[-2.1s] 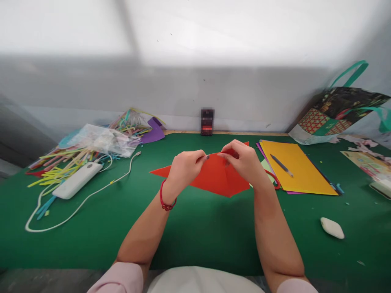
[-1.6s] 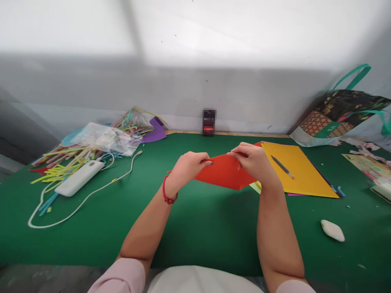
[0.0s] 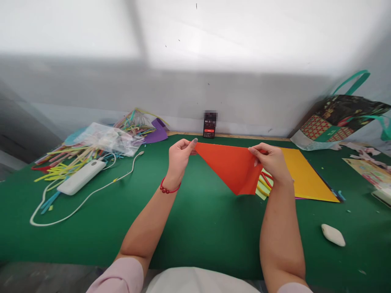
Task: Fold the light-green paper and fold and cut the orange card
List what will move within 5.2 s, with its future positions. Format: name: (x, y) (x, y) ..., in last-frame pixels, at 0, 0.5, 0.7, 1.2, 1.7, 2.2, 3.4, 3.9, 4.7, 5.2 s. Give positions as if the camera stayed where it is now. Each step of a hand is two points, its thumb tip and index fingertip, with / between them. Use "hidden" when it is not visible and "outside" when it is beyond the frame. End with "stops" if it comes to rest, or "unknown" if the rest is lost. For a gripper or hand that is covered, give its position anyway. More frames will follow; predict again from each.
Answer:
left hand: (199, 138)/(194, 148) (196, 137)/(192, 149) (194, 137)/(193, 150) (186, 136)/(186, 152) (197, 138)/(193, 144) (199, 140)/(198, 144) (196, 145)/(196, 158) (213, 151)/(210, 147) (206, 145)/(211, 152) (204, 144)/(209, 150)
right hand: (249, 148)/(249, 154) (249, 148)/(250, 154) (249, 148)/(251, 154) (247, 148)/(248, 154) (248, 148)/(250, 153) (251, 147)/(253, 153) (252, 150)/(253, 155) (242, 145)/(242, 151) stops

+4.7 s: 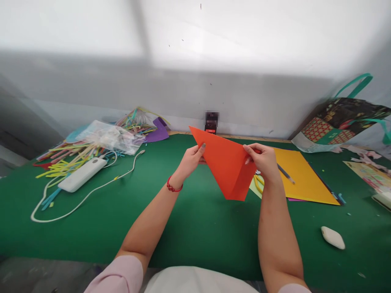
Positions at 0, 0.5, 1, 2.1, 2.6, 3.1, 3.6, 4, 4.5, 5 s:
orange card: (228, 163) (228, 163) (229, 165) (224, 173) (224, 174) (224, 174) (225, 172) (237, 167) (239, 165) (239, 161)
left hand: (208, 145)/(212, 152) (206, 144)/(211, 150) (219, 158)/(228, 153) (211, 160)/(216, 164) (211, 161)/(217, 165) (212, 161)/(217, 166) (216, 162)/(219, 167) (204, 162)/(202, 168) (210, 149)/(205, 154) (215, 154)/(216, 151)
right hand: (243, 146)/(243, 152) (242, 145)/(243, 152) (235, 149)/(236, 156) (228, 157)/(230, 162) (228, 158)/(230, 161) (228, 158)/(229, 161) (230, 159)/(233, 166) (253, 153)/(255, 159) (261, 151)/(263, 157) (263, 150)/(264, 156)

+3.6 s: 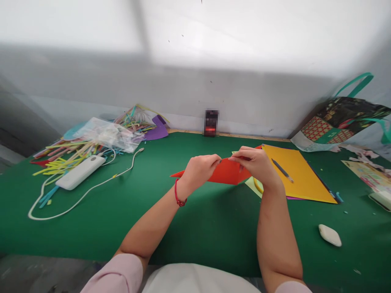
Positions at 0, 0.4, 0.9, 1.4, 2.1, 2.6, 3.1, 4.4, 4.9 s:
orange card: (225, 171) (237, 166) (239, 163) (239, 160) (236, 161) (232, 165) stops
left hand: (215, 161)/(219, 166) (203, 160)/(202, 167) (209, 148)/(204, 153) (215, 152)/(216, 149) (207, 141)/(211, 151) (195, 135)/(215, 141) (190, 133)/(210, 139) (205, 138)/(206, 157) (197, 134)/(202, 152)
right hand: (230, 158)/(232, 164) (253, 152)/(254, 157) (261, 150)/(263, 155) (263, 149)/(264, 154) (259, 149)/(260, 154) (254, 151)/(257, 155) stops

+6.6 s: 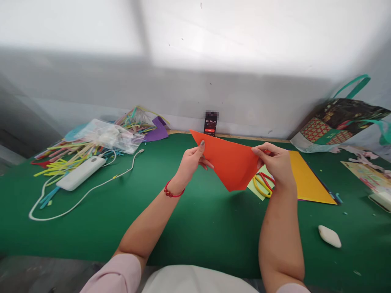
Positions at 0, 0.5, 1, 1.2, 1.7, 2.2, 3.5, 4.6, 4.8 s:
left hand: (207, 140)/(206, 158) (205, 140)/(210, 155) (212, 145)/(214, 160) (214, 147)/(217, 155) (212, 146)/(217, 150) (219, 153)/(222, 159) (220, 155)/(221, 158) (225, 183)/(224, 189) (229, 190)/(235, 195)
right hand: (251, 149)/(253, 153) (249, 149)/(251, 154) (249, 148)/(250, 153) (250, 148)/(251, 153) (249, 147)/(251, 152) (252, 146)/(253, 150) (252, 145)/(253, 149) (248, 146)/(249, 151) (238, 149)/(240, 156)

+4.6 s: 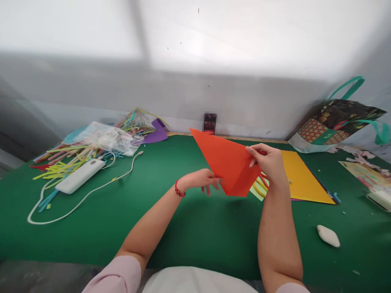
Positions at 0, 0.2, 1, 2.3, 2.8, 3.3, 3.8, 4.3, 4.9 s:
orange card: (229, 162) (227, 165) (215, 179) (217, 142) (211, 142) (206, 172) stops
left hand: (225, 184)/(223, 190) (228, 191)/(234, 196) (206, 161)/(208, 168) (193, 142)/(193, 153) (194, 144)/(195, 152) (194, 170)/(193, 177) (194, 170)/(193, 176) (193, 170)/(188, 179) (194, 171)/(188, 181)
right hand: (246, 147)/(247, 153) (237, 150)/(239, 158) (221, 161)/(222, 163) (242, 141)/(272, 120) (222, 151)/(222, 147) (220, 174)/(220, 173) (228, 168)/(223, 174) (228, 172)/(227, 173) (228, 172)/(228, 173)

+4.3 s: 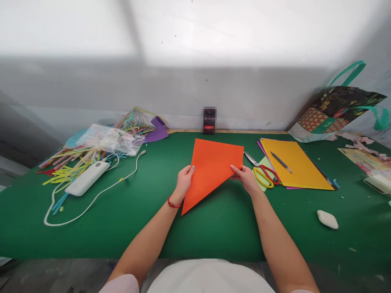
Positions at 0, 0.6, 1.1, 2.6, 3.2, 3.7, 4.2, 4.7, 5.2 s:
right hand: (231, 166)/(230, 167) (231, 166)/(230, 166) (229, 166)/(230, 167) (229, 164)/(228, 173) (228, 166)/(224, 171) (224, 166)/(222, 172) (219, 167)/(217, 175) (214, 173)/(213, 179) (210, 179)/(209, 182)

